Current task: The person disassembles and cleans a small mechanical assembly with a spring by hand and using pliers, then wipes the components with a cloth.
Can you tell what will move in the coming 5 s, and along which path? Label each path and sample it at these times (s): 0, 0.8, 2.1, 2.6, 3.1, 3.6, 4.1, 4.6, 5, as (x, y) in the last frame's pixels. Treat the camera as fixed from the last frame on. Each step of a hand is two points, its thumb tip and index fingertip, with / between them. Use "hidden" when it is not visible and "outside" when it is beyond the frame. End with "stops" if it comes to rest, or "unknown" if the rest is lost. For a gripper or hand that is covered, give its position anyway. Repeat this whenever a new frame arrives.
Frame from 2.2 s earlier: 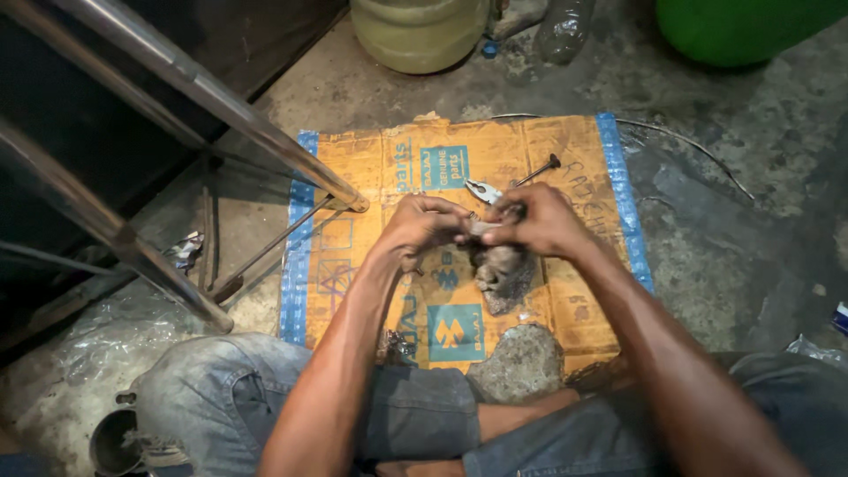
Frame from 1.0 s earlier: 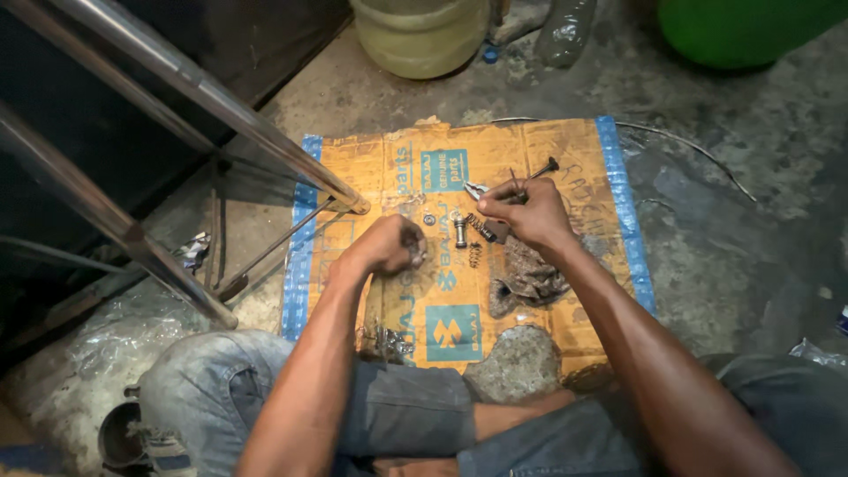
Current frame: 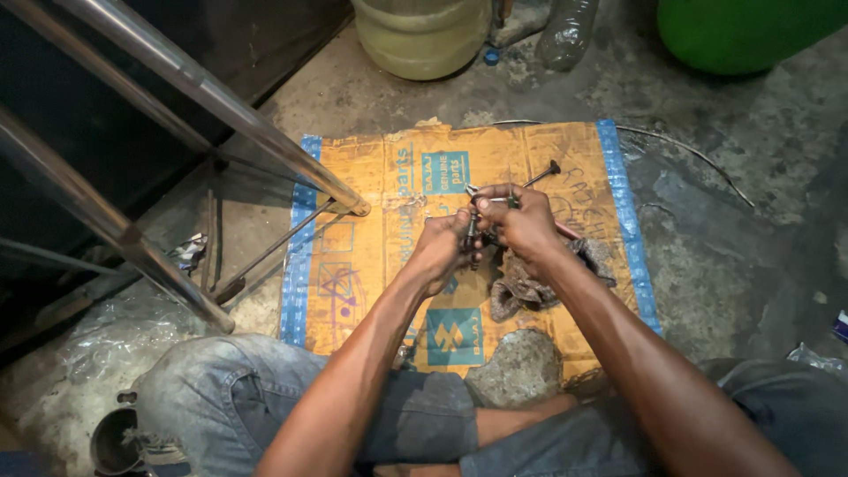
dirty grey cloth rag: (525, 288) (525, 288) (525, 288) (525, 288) (525, 288) (525, 288) (537, 271) (516, 267) (498, 270)
small green-handled screwdriver: (504, 200) (501, 207) (495, 210) (495, 197) (510, 234) (518, 231) (529, 199) (507, 205) (507, 205)
small black rubber seal ring: (431, 221) (431, 221) (431, 221) (431, 221) (431, 221) (442, 216) (454, 212) hidden hidden
left hand: (467, 208)/(486, 226) (457, 196)/(476, 224) (458, 202)/(475, 230) (457, 202)/(473, 215) (397, 186)/(397, 178) (429, 224)/(421, 223) (448, 212)/(447, 196) (479, 219)/(474, 219) (490, 223)/(487, 221)
right hand: (482, 204)/(482, 198) (478, 215)/(476, 205) (476, 215)/(472, 212) (485, 202)/(478, 192) (521, 252)/(524, 240) (519, 238)/(529, 233) (510, 221)/(516, 215) (486, 212)/(487, 212) (488, 205)/(497, 215)

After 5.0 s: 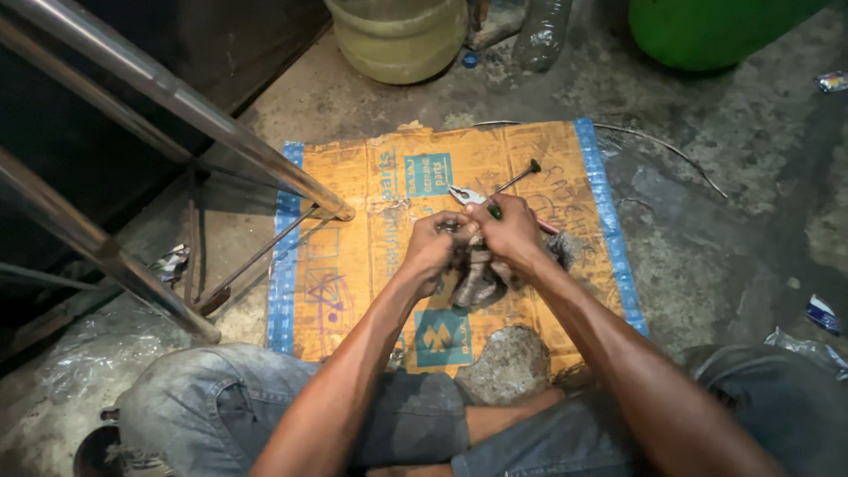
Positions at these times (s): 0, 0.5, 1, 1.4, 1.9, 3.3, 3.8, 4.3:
small green-handled screwdriver: (492, 207) (494, 207) (501, 201) (507, 198) (495, 207) (482, 212) stops
left hand: (475, 225)/(473, 224) (474, 216)/(480, 224) (474, 223)/(465, 210) (456, 219)/(460, 224) (466, 222)/(470, 232) (458, 228)/(460, 225) (457, 215)/(458, 219) (453, 221)/(459, 224)
right hand: (473, 208)/(483, 217) (475, 206)/(486, 230) (483, 195)/(465, 214) (488, 195)/(478, 204) (480, 223)/(478, 216) (472, 228)/(475, 224) (466, 218)/(470, 224) (471, 220)/(472, 217)

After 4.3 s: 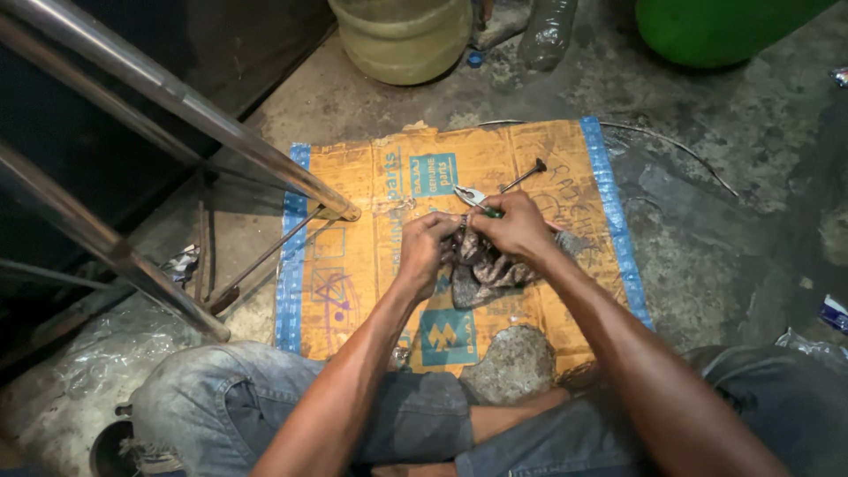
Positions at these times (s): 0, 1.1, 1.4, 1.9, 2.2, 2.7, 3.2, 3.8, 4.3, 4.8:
right hand: (473, 220)/(474, 217) (468, 236)/(472, 235) (468, 236)/(470, 236) (474, 232)/(472, 229) (475, 223)/(483, 223) (471, 226)/(481, 226) (467, 213)/(473, 212) (469, 225)/(472, 230) (458, 230)/(464, 240) (469, 237)/(474, 229)

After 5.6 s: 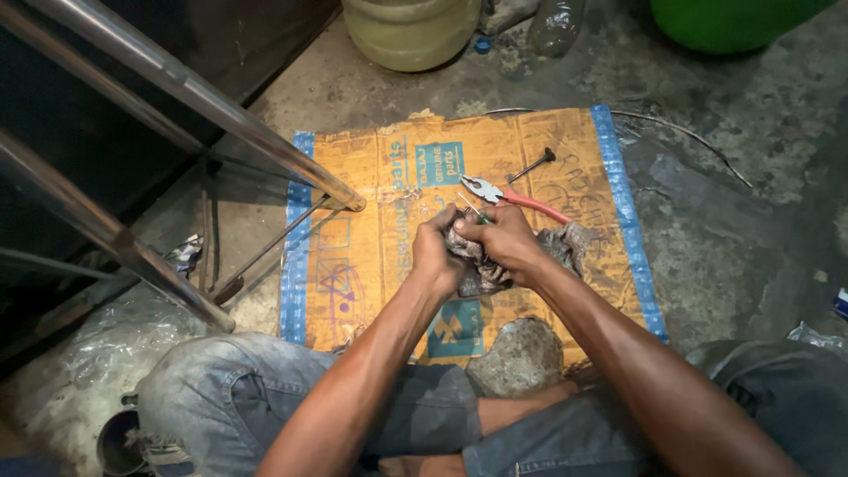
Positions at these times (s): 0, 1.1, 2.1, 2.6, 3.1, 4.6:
dirty grey cloth rag: (485, 264) (501, 263) (526, 279) (535, 272) (521, 255) (510, 256)
small green-handled screwdriver: (477, 213) (488, 192) (517, 204) (545, 216) (524, 193) (501, 186)
left hand: (451, 202)/(462, 207) (445, 204)/(460, 201) (449, 221)/(454, 211) (447, 206)/(450, 201) (480, 225)/(479, 222) (474, 213)/(468, 206)
right hand: (456, 226)/(465, 228) (475, 201)/(474, 201) (501, 213)/(527, 227) (530, 249)/(550, 229) (508, 208)/(514, 194) (500, 195)/(498, 202)

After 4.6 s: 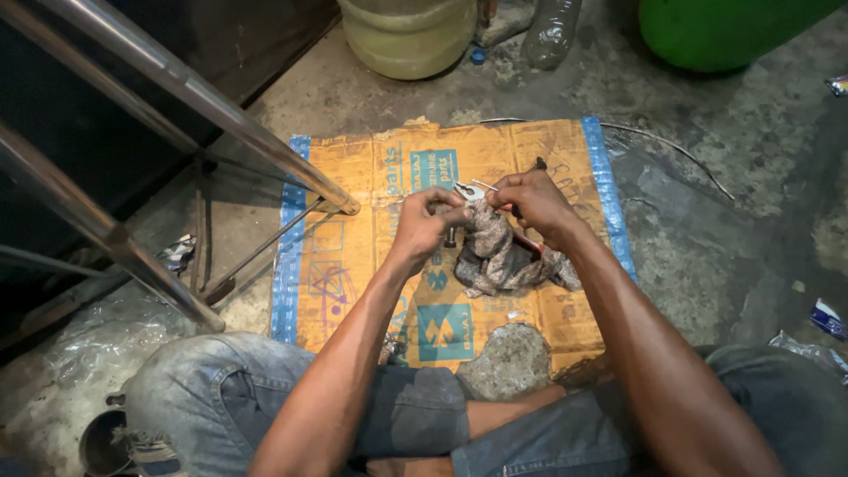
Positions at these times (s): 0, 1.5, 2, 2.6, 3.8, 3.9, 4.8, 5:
dirty grey cloth rag: (501, 257) (494, 261) (493, 258) (573, 290) (583, 265) stops
small green-handled screwdriver: (493, 189) (482, 204) (502, 188) hidden (507, 193) (506, 194) (484, 199) (485, 197)
left hand: (467, 215)/(460, 208) (453, 199)/(465, 209) (479, 221)/(475, 210) (407, 187)/(410, 184) (438, 210)/(448, 204) (427, 214)/(437, 206) (432, 207)/(442, 207) (434, 207)/(442, 207)
right hand: (492, 198)/(491, 206) (462, 214)/(465, 215) (486, 196)/(486, 200) (582, 260)/(593, 259) (470, 207)/(494, 201) (469, 208)/(493, 201) (459, 216)/(480, 217) (460, 211)/(480, 215)

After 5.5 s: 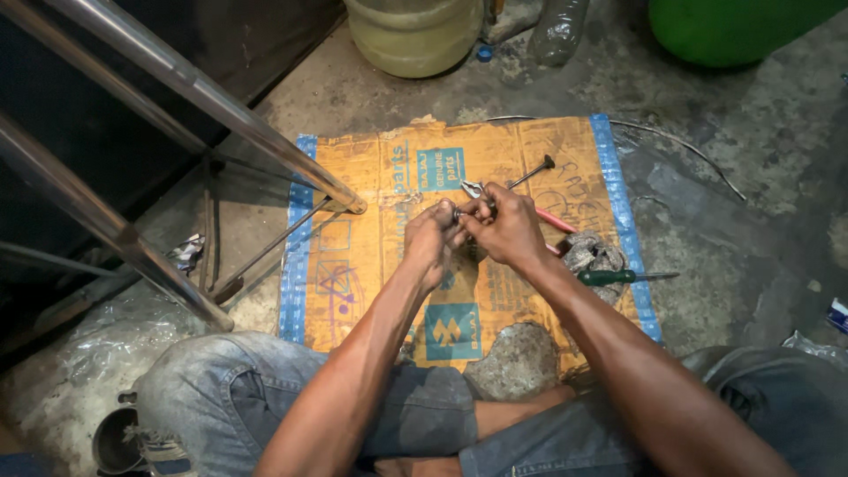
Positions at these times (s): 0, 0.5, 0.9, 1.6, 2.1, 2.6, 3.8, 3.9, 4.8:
small green-handled screwdriver: (488, 200) (512, 190) (504, 188) (504, 198) (514, 201) (493, 216) (475, 280) stops
red-handled pliers: (481, 193) (481, 193) (481, 193) (481, 193) (481, 193) (481, 193) (481, 193) (503, 205) (480, 192)
small metal piston: (454, 215) (451, 213) (456, 214) (455, 215) (423, 211) (415, 213) hidden hidden (432, 253)
left hand: (444, 205)/(454, 210) (436, 202)/(451, 207) (443, 202)/(458, 209) (446, 203)/(458, 203) (413, 186)/(426, 198) (414, 193)/(416, 198) (447, 212)/(443, 216) (445, 221)/(441, 219) (409, 173)/(416, 176)
right hand: (465, 216)/(482, 215) (482, 209)/(501, 197) (471, 213)/(492, 201) (468, 206)/(492, 204) (504, 215)/(504, 215) (486, 244)/(489, 229) (495, 242)/(496, 235) (511, 241)/(516, 228) (531, 221)/(486, 196)

